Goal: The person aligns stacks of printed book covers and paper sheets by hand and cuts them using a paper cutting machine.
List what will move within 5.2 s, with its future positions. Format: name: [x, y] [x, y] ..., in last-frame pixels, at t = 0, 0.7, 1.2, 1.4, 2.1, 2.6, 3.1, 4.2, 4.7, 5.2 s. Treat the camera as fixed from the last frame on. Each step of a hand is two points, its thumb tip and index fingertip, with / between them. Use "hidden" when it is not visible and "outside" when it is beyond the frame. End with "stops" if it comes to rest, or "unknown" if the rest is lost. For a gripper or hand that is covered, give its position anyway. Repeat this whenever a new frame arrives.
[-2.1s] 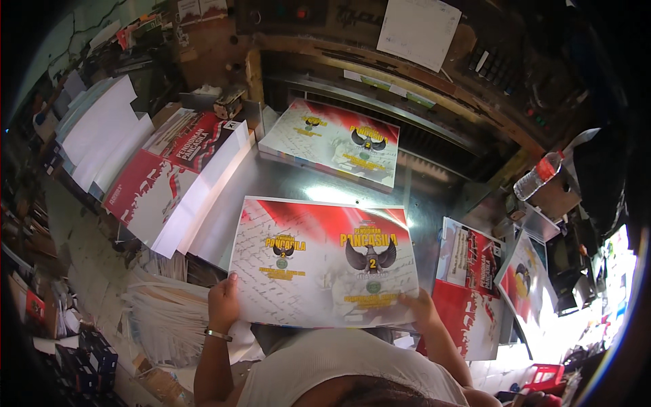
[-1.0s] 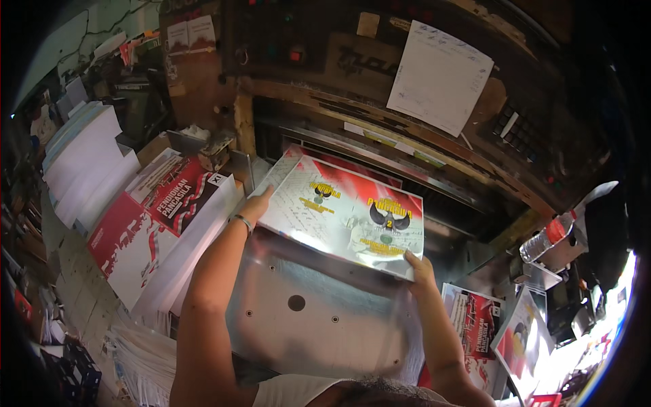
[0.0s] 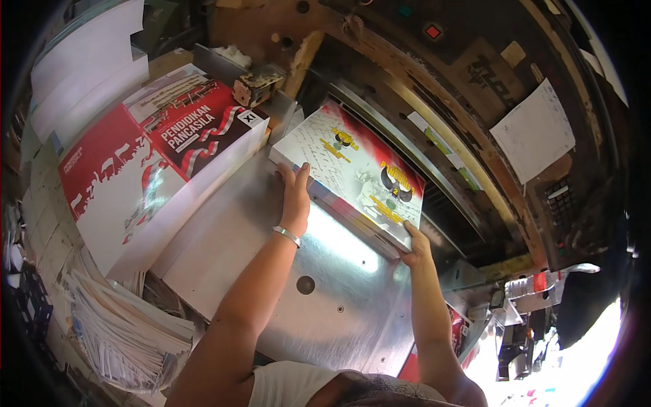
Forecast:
left hand: [305, 166]/[285, 166] [312, 166]/[286, 164] [305, 165]/[285, 162] [307, 164]/[287, 162] [309, 166]/[290, 162] [308, 165]/[289, 161] [343, 202]/[321, 189] [312, 181]/[320, 190] [321, 175]/[325, 170] [325, 180]/[324, 171]
right hand: [406, 220]/[400, 218] [417, 215]/[405, 215] [326, 292]/[320, 285] [328, 254]/[323, 240] [342, 264]/[350, 246] [395, 248]/[404, 240] [390, 246]/[405, 238] [380, 241]/[405, 230] [395, 309]/[419, 289] [455, 402]/[468, 404]

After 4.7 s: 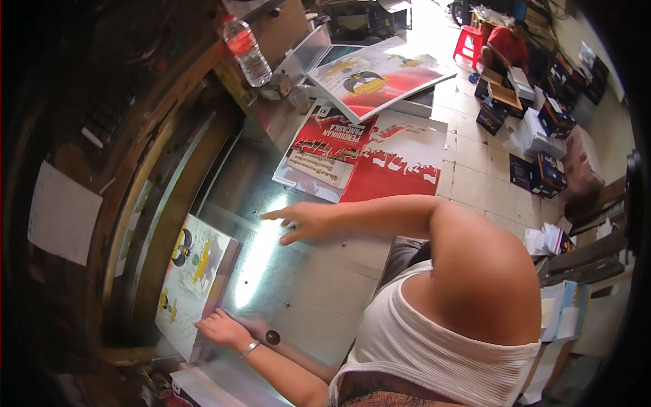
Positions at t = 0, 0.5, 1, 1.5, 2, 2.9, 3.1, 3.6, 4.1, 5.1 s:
red and white Pendidikan Pancasila cover sheet: [362, 158] [362, 158] [362, 158] [362, 158] [357, 161] [316, 195] [314, 186] [260, 272] outside outside
left hand: [195, 327]/[194, 314] [198, 322]/[196, 314] [271, 303]/[237, 306] [317, 298]/[277, 298] [409, 224]/[414, 205] [299, 243]/[275, 245] [310, 233]/[301, 222] [289, 369]/[273, 360] outside outside
right hand: [285, 245]/[263, 214] [415, 109]/[419, 85] [405, 120]/[404, 102] [406, 140]/[398, 115] [413, 159]/[398, 139] [413, 190]/[393, 183] [407, 196]/[386, 192] [387, 265]/[358, 223] [353, 293]/[315, 270] [345, 283]/[310, 261]

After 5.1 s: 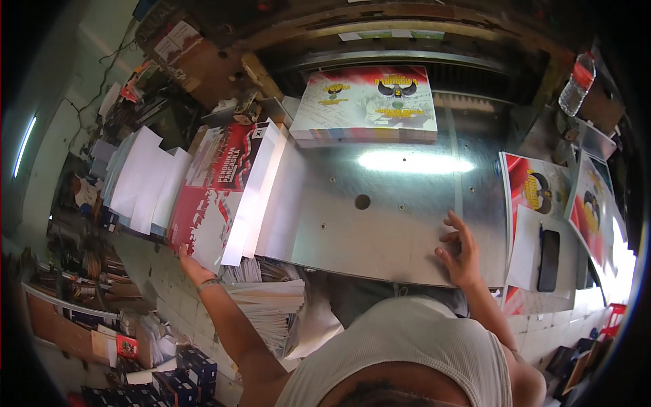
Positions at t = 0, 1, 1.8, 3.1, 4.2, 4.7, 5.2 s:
stack of eagle-print Pancasila covers: [597, 219] [597, 219] [606, 231] [506, 62] [389, 214] [402, 211] [402, 203]
left hand: [182, 242]/[188, 233] [350, 216]/[344, 193] [476, 287]/[483, 257] [444, 263]/[443, 241] [261, 224]/[199, 160] [233, 242]/[219, 208] [243, 231]/[237, 201]
right hand: [437, 254]/[452, 214] [483, 253]/[500, 227] [587, 221]/[594, 216] unknown

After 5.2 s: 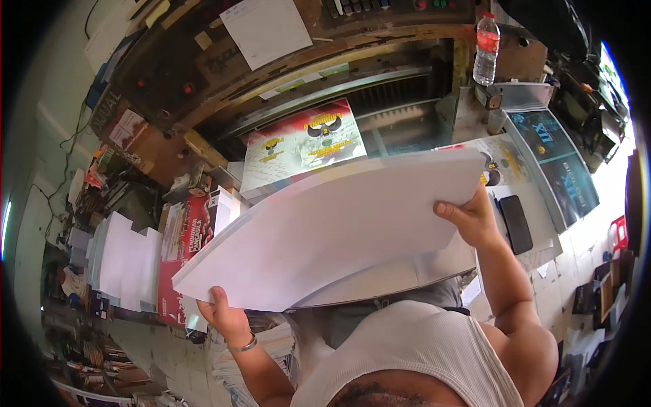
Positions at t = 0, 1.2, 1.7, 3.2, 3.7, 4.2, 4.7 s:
stack of eagle-print Pancasila covers: [336, 229] [342, 234] [345, 241] [363, 264] [373, 254] [369, 246] [376, 248]
left hand: [215, 288]/[205, 264] [217, 283]/[206, 255] [244, 236]/[230, 217] [358, 240]/[338, 210] [320, 211]/[303, 191] [269, 313]/[260, 299] [268, 310]/[280, 306]
right hand: [433, 207]/[429, 185] [451, 198]/[436, 139] [414, 163]/[412, 142] [399, 243]/[376, 210] [402, 200]/[389, 171] [450, 256]/[455, 228] [463, 255]/[459, 253]

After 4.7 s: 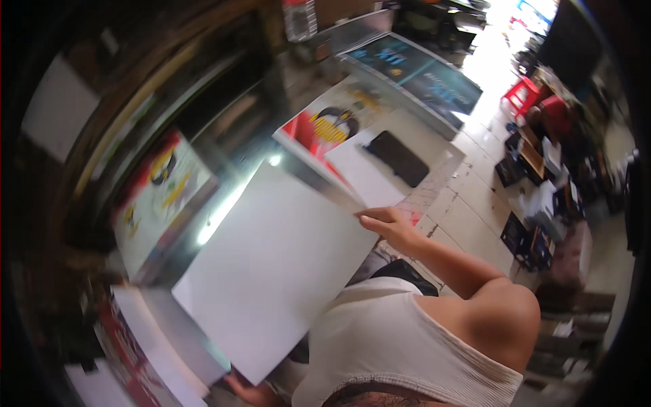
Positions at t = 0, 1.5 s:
stack of eagle-print Pancasila covers: [270, 265] [256, 247]
left hand: [227, 374]/[233, 362] [244, 300]/[237, 317]
right hand: [359, 221]/[355, 218] [286, 270]/[311, 250]

